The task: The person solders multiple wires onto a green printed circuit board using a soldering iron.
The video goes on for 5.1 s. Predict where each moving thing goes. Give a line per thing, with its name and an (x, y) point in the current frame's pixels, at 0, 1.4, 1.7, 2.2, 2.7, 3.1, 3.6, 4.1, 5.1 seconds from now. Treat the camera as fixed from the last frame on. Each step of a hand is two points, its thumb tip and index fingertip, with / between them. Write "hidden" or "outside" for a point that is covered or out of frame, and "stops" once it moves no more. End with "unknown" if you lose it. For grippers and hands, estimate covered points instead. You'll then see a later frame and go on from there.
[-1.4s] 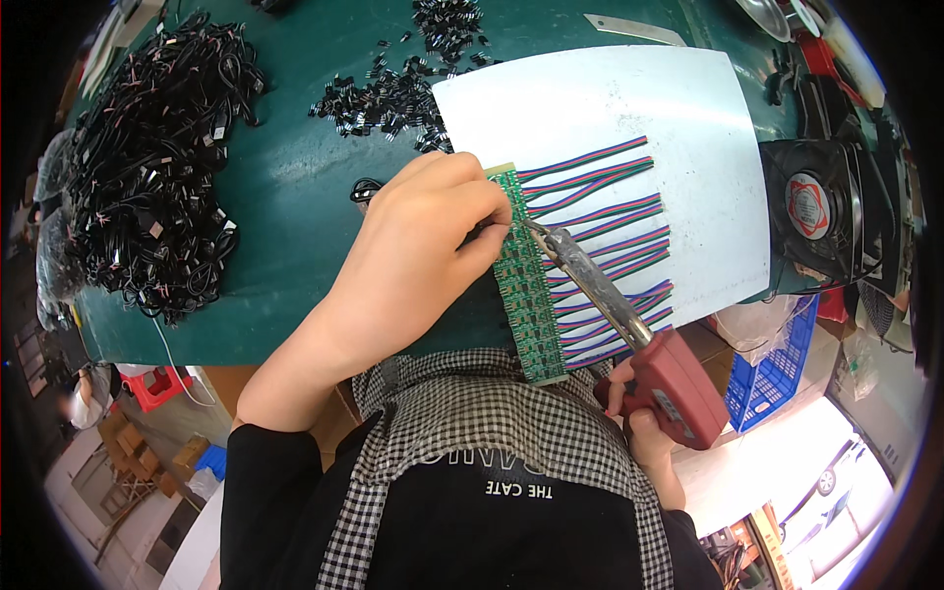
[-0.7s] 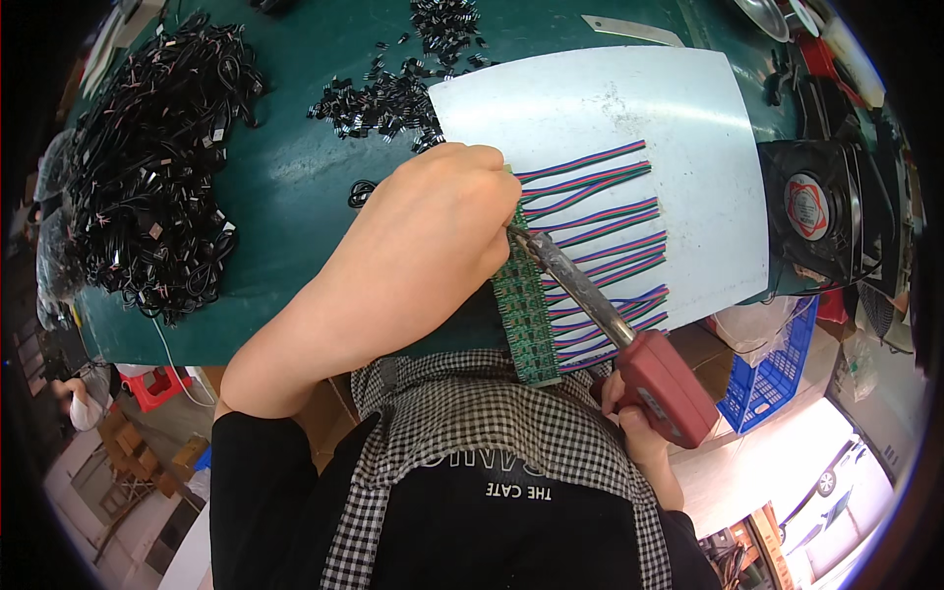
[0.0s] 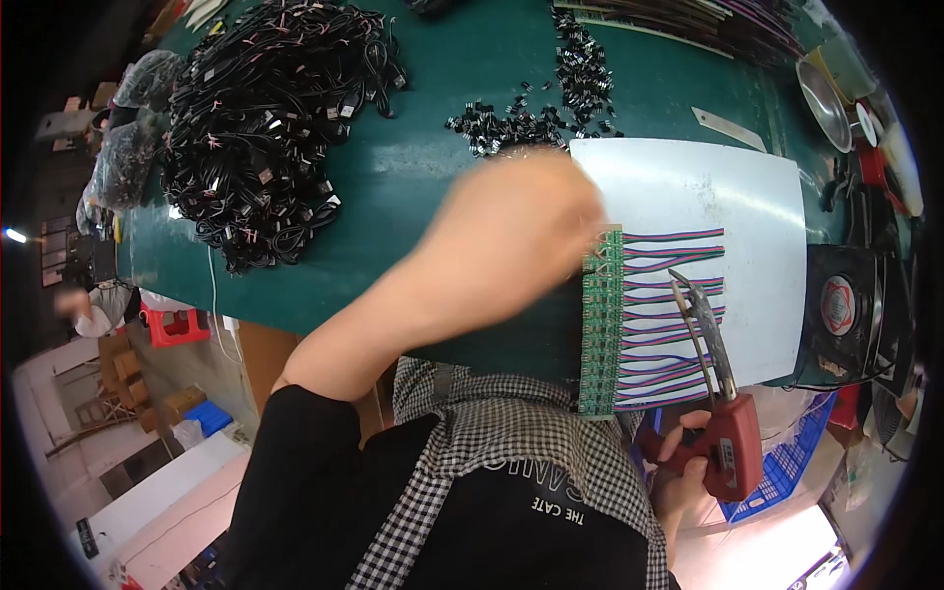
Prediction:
red soldering gun: (727, 420) (695, 433) (761, 429) (723, 407) (722, 402) (708, 401) (722, 410) (726, 422) (677, 437)
coiled black USB cable: hidden hidden (586, 458) (590, 425) (585, 418) (588, 429) (585, 422) (547, 275) (566, 283)
left hand: (562, 213)/(547, 204) (609, 436)/(626, 418) (605, 444)/(606, 443) (617, 439)/(615, 427) (617, 427)/(619, 418) (615, 445)/(613, 439) (623, 434)/(622, 430) (578, 280)/(575, 268) (582, 281)/(578, 273)
right hand: (701, 465)/(701, 410) (635, 436)/(670, 412) (676, 443)/(722, 398) (641, 436)/(691, 388) (645, 430)/(694, 384) (640, 432)/(713, 368) (644, 437)/(690, 392) (668, 452)/(704, 402) (619, 454)/(643, 424)

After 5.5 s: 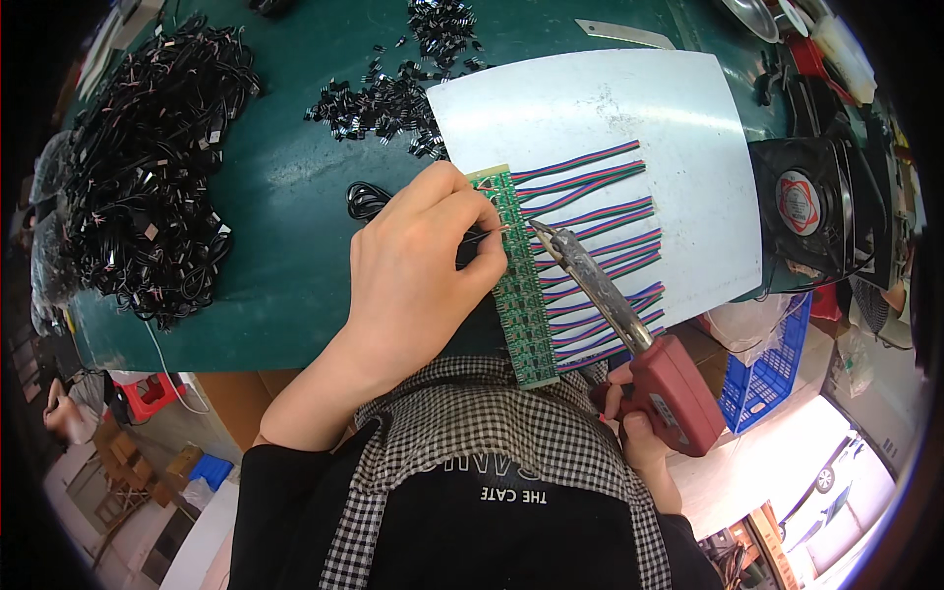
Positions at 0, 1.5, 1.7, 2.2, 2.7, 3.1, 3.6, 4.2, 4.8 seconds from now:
red soldering gun: (662, 378) (650, 387) (644, 387) (679, 381) (693, 378) (703, 373) (710, 329) (711, 328) (691, 374)
green circuit board with ribbon wires: (519, 280) (519, 280) (519, 280) (519, 280) (519, 280) (522, 280) (545, 288) stops
coiled black USB cable: (469, 248) (476, 257) (473, 257) (468, 256) (462, 256) (470, 269) (509, 261) (499, 263) (490, 264)
right hand: (614, 420)/(630, 344) (592, 416)/(608, 380) (591, 422)/(618, 367) (639, 426)/(648, 362) (654, 424)/(661, 358) (672, 419)/(672, 349) (715, 383)/(673, 297) (715, 379)/(674, 292) (669, 428)/(659, 347)

